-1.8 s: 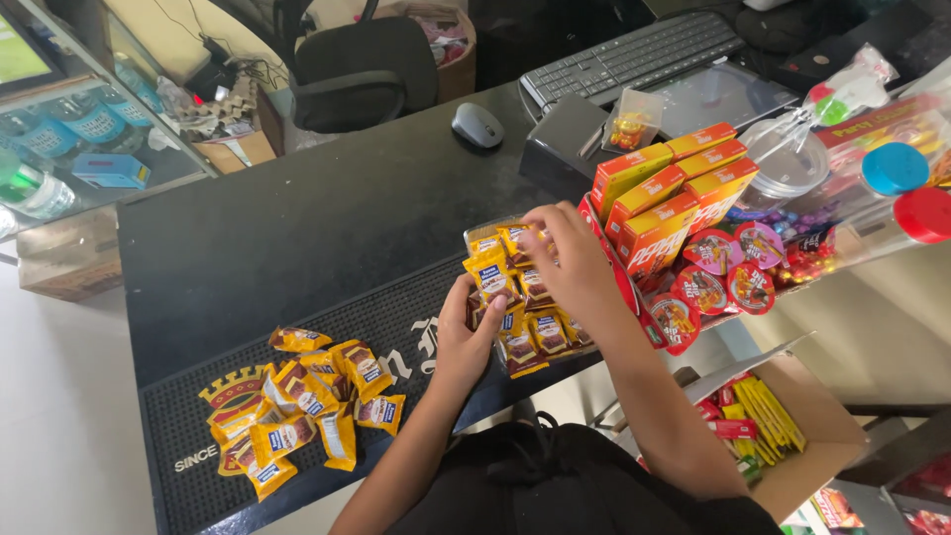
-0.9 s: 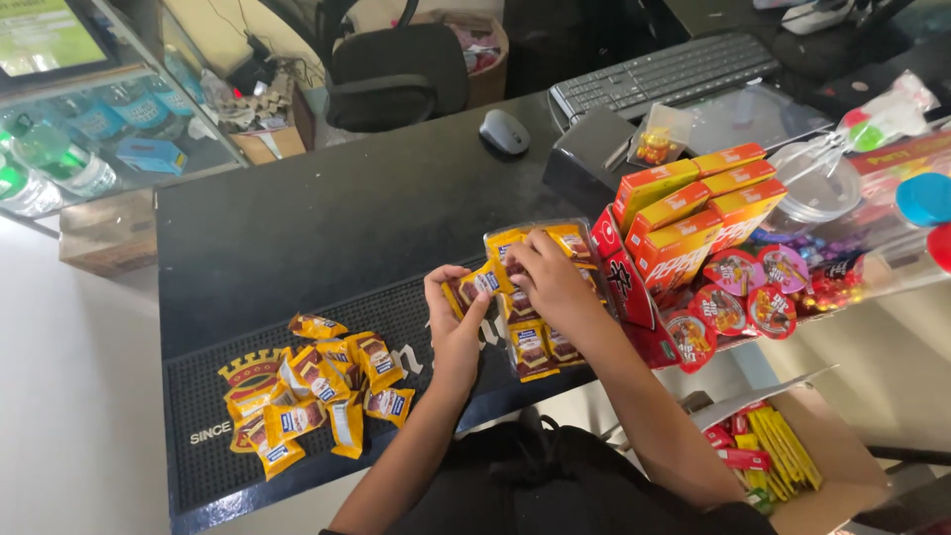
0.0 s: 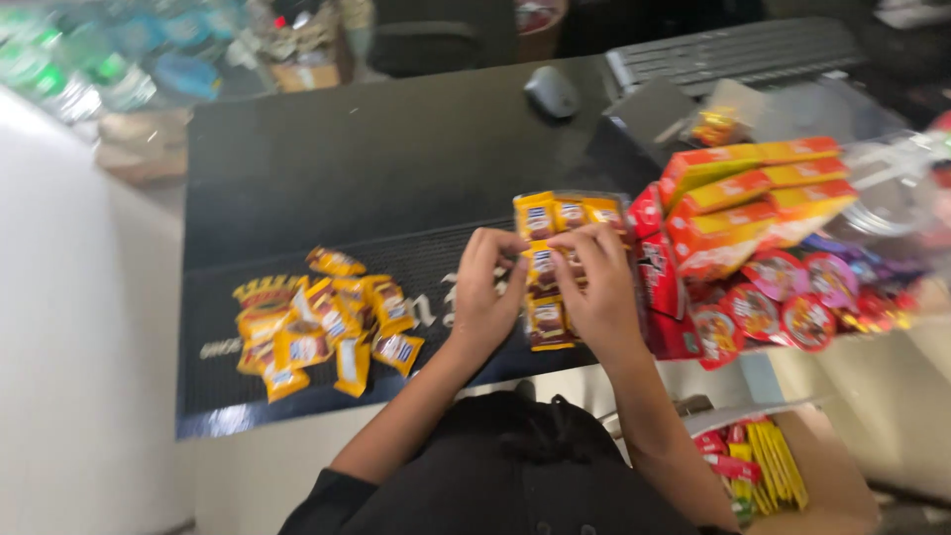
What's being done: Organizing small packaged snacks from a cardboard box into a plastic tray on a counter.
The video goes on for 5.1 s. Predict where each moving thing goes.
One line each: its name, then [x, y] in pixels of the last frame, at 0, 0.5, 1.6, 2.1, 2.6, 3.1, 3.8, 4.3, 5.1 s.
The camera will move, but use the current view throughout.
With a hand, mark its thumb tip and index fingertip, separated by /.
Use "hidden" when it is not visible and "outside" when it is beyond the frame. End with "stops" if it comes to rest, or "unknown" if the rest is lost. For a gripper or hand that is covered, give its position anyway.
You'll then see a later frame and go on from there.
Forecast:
yellow brownie packet: hidden [359, 292] [587, 289] [580, 299] [586, 299] [608, 297] [606, 286] [608, 296] [602, 300]
yellow brownie packet: hidden [317, 313] [483, 286] [541, 300] [545, 306] [563, 289] [574, 307] [581, 305] [581, 305]
left hand: [526, 260]/[522, 250] [322, 310]/[304, 290] [478, 300]/[477, 261] [520, 302]/[545, 273] [547, 333]/[551, 299] [566, 317]/[566, 273] [589, 333]/[581, 293] [534, 353]/[528, 337] [512, 356]/[503, 334]
right hand: [550, 261]/[552, 245] [387, 329]/[355, 308] [610, 261]/[626, 253] [575, 294]/[582, 259] [595, 321]/[611, 301] [603, 319]/[610, 304] [599, 315]/[605, 300] [582, 336]/[575, 326] [535, 344]/[531, 328]

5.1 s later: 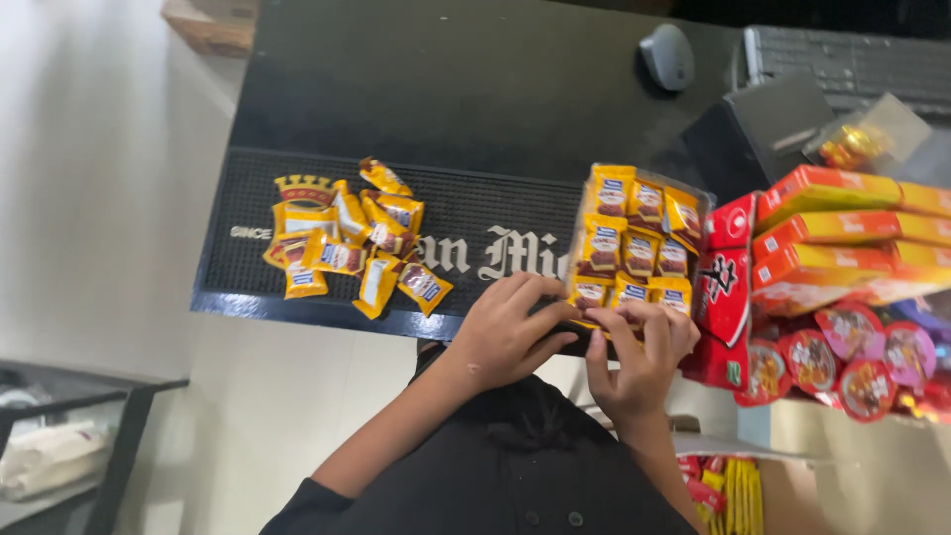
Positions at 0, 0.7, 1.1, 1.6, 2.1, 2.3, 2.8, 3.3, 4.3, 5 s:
yellow brownie packet: [425, 285] [430, 286] [449, 287] [455, 284] [486, 301] [516, 292] [698, 294] [705, 275] [711, 266] [707, 255]
yellow brownie packet: [377, 284] [377, 284] [394, 288] [404, 295] [434, 296] [461, 265] [588, 247] [611, 246] [691, 264] [675, 253]
left hand: [569, 338]/[568, 314] [381, 329]/[353, 295] [394, 321]/[375, 290] [401, 307]/[393, 287] [442, 312]/[431, 282] [470, 280]/[462, 250] [597, 266]/[576, 225] [622, 259]/[599, 229] [679, 293]/[690, 274] [666, 284]/[680, 261]
right hand: [592, 333]/[592, 315] [413, 312]/[409, 265] [443, 305]/[428, 276] [433, 299]/[435, 278] [463, 317]/[471, 301] [495, 304]/[499, 294] [691, 325]/[724, 280] [727, 270]/[710, 250] [726, 271]/[729, 236] [691, 278]/[699, 253]

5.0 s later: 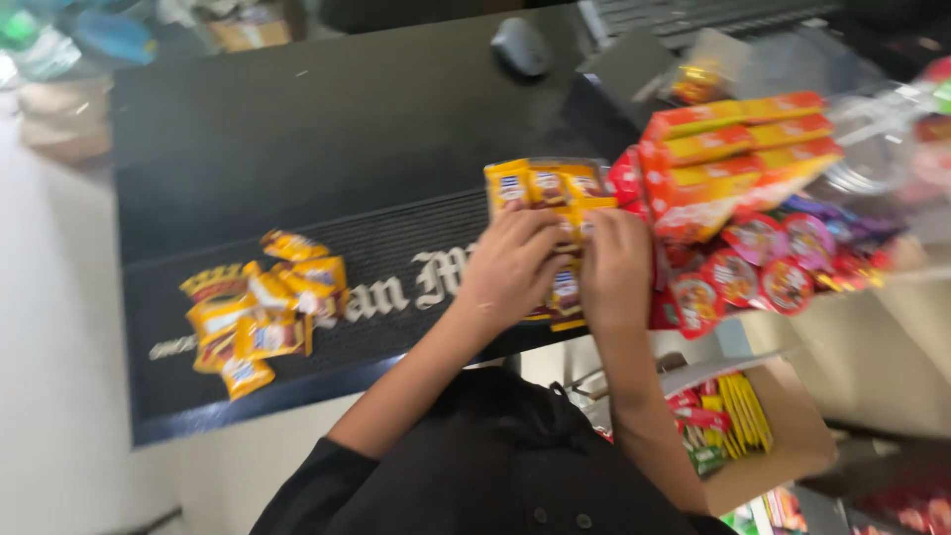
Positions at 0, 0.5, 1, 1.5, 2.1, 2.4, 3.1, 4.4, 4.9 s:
yellow brownie packet: hidden hidden [309, 283] [412, 267] [536, 189] [534, 186] [548, 158] hidden [587, 181]
yellow brownie packet: hidden hidden hidden hidden [444, 260] [438, 246] hidden [503, 229] [548, 175]
yellow brownie packet: hidden hidden [247, 324] [359, 296] hidden hidden [395, 298] stops
left hand: [564, 258]/[566, 233] [355, 305]/[338, 290] [325, 318]/[270, 276] [407, 314]/[398, 251] [453, 271]/[442, 239] [453, 263]/[430, 232] [509, 230]/[505, 207] [490, 247]/[487, 229] [567, 244]/[560, 194]
right hand: [589, 243]/[587, 218] [412, 293]/[399, 282] [358, 305]/[360, 282] [441, 286]/[443, 265] [555, 173]/[563, 157] [537, 189]/[534, 153] [541, 183]/[566, 149] [534, 254]/[527, 210] [595, 206]/[595, 175]

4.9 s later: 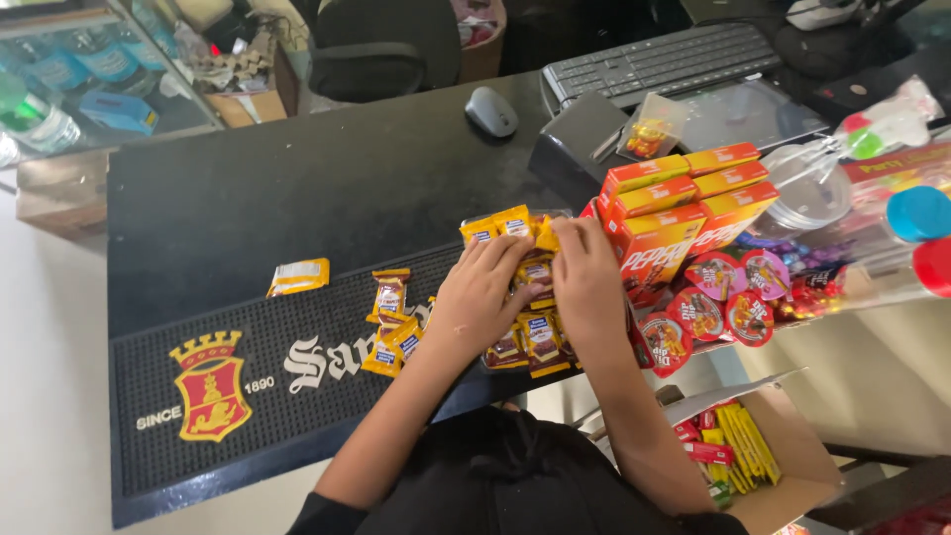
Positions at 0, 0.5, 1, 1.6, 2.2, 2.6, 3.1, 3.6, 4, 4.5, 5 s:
yellow brownie packet: [547, 232] [544, 237] [543, 237] [547, 230] [564, 239] [560, 231] [534, 209] stops
yellow brownie packet: [514, 226] [500, 213] stops
yellow brownie packet: [406, 337] [406, 337] [406, 337] [406, 337] [406, 337] [406, 337] [392, 320] [404, 296] [507, 257] [484, 264] [484, 264]
yellow brownie packet: hidden hidden [441, 328] [441, 327] [441, 327] [441, 327] [441, 327] [441, 327] [445, 306] [441, 286] [497, 326]
left hand: [538, 289]/[527, 243] [513, 291]/[507, 254] [446, 323]/[442, 309] [541, 238]/[545, 202] [566, 243]/[571, 235] [563, 226]/[568, 215] [422, 340]/[389, 302] [428, 313]/[406, 286] [445, 332]/[425, 291] [428, 296]/[421, 287] [486, 280]/[491, 292]
right hand: [562, 251]/[559, 223] [560, 253]/[549, 230] [545, 257]/[538, 227] [548, 314]/[586, 284] [561, 332]/[568, 305] [549, 319]/[553, 292] [496, 314]/[488, 297] [439, 348]/[418, 321] [515, 286]/[524, 270] [535, 278]/[529, 266] [525, 347]/[512, 319]

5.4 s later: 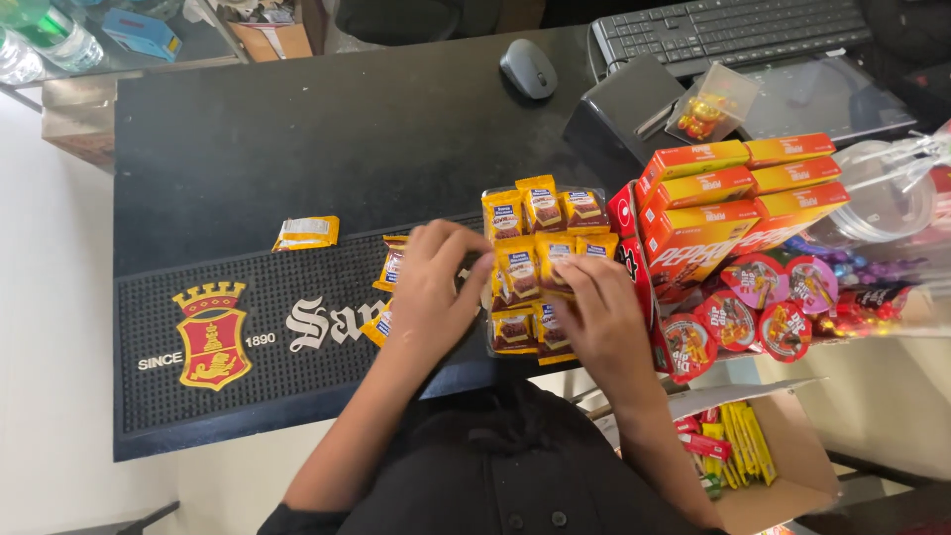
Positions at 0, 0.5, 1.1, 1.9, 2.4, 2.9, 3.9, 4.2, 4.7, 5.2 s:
yellow brownie packet: [306, 233] [306, 233] [306, 233] [306, 233] [306, 233] [306, 233] [306, 233] [306, 233] [306, 233] [359, 257]
yellow brownie packet: [557, 260] [570, 236] stops
yellow brownie packet: [394, 263] [423, 257] [597, 267] [599, 300] stops
yellow brownie packet: [380, 322] [380, 322] [380, 322] [380, 322] [380, 322] [401, 304] [528, 311] [519, 304] [533, 304] [533, 304]
left hand: [488, 259]/[480, 250] [421, 286]/[419, 254] [525, 330]/[520, 277] [554, 323]/[556, 305] [527, 303]/[520, 248] [429, 311]/[405, 282] [508, 307]/[505, 306] [512, 345]/[504, 319] [380, 278]/[355, 237] [382, 278]/[357, 242]
right hand: [561, 292]/[565, 263] [601, 288]/[602, 272] [589, 306]/[603, 294] [596, 286]/[610, 269] [581, 300]/[592, 269] [576, 311]/[571, 304] [529, 353]/[545, 318] [531, 335]/[539, 313] [513, 327]/[508, 314] [391, 322]/[371, 307]

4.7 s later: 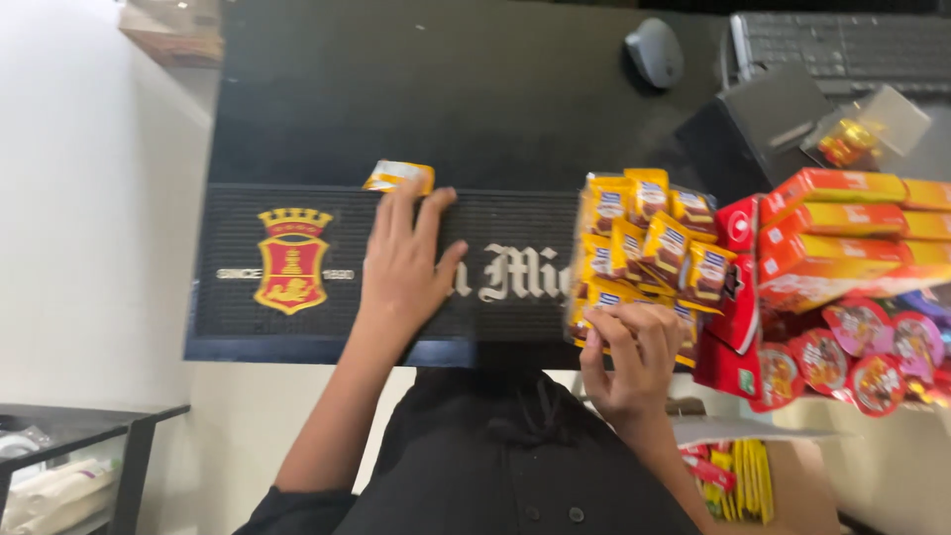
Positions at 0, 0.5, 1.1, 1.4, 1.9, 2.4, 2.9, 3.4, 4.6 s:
clear plastic snack tray: [643, 270] [643, 270] [643, 270] [643, 270] [643, 270] [643, 270] [698, 266] [680, 293] [710, 329]
yellow brownie packet: [606, 204] [606, 204] [606, 204] [606, 204] [606, 204] [606, 204] [657, 196] [657, 217] [697, 267]
yellow brownie packet: [709, 273] [709, 273] [709, 273] [709, 273] [709, 273] [709, 273] [764, 267] [742, 311] [760, 350]
yellow brownie packet: [400, 177] [452, 222] [387, 319] [382, 341] [536, 361] [680, 335] [684, 317] [647, 350] [675, 380]
yellow brownie packet: [691, 210] [691, 210] [691, 210] [691, 210] [691, 210] [691, 210] [734, 202] [730, 248] [755, 296]
yellow brownie packet: [646, 195] [646, 195] [646, 195] [646, 195] [646, 195] [646, 195] [702, 187] [709, 218] [744, 272]
yellow brownie packet: [627, 250] [627, 250] [627, 250] [627, 250] [627, 250] [627, 250] [675, 243] [663, 269] [692, 308]
yellow brownie packet: [666, 250] [666, 250] [666, 250] [666, 250] [666, 250] [666, 250] [722, 242] [707, 279] [735, 321]
yellow brownie packet: [677, 317] [677, 317] [677, 317] [677, 317] [677, 317] [677, 317] [719, 322] [682, 364] [698, 395]
yellow brownie packet: [603, 303] [603, 303] [603, 303] [603, 303] [603, 303] [603, 303] [646, 306] [614, 329] [650, 359]
left hand: [465, 248]/[454, 201] [458, 249]/[444, 207] [361, 322]/[372, 299] [348, 325]/[366, 305] [522, 340]/[519, 319] [635, 366]/[643, 338] [618, 307]/[608, 307] [595, 324]/[592, 315] [662, 426]/[647, 299]
right hand: [591, 328]/[592, 314] [466, 294]/[451, 274] [409, 348]/[395, 310] [387, 388]/[364, 366] [543, 410]/[531, 401] [670, 375]/[681, 366] [705, 357]/[760, 330] [739, 399]/[746, 371] [715, 420]/[746, 385]

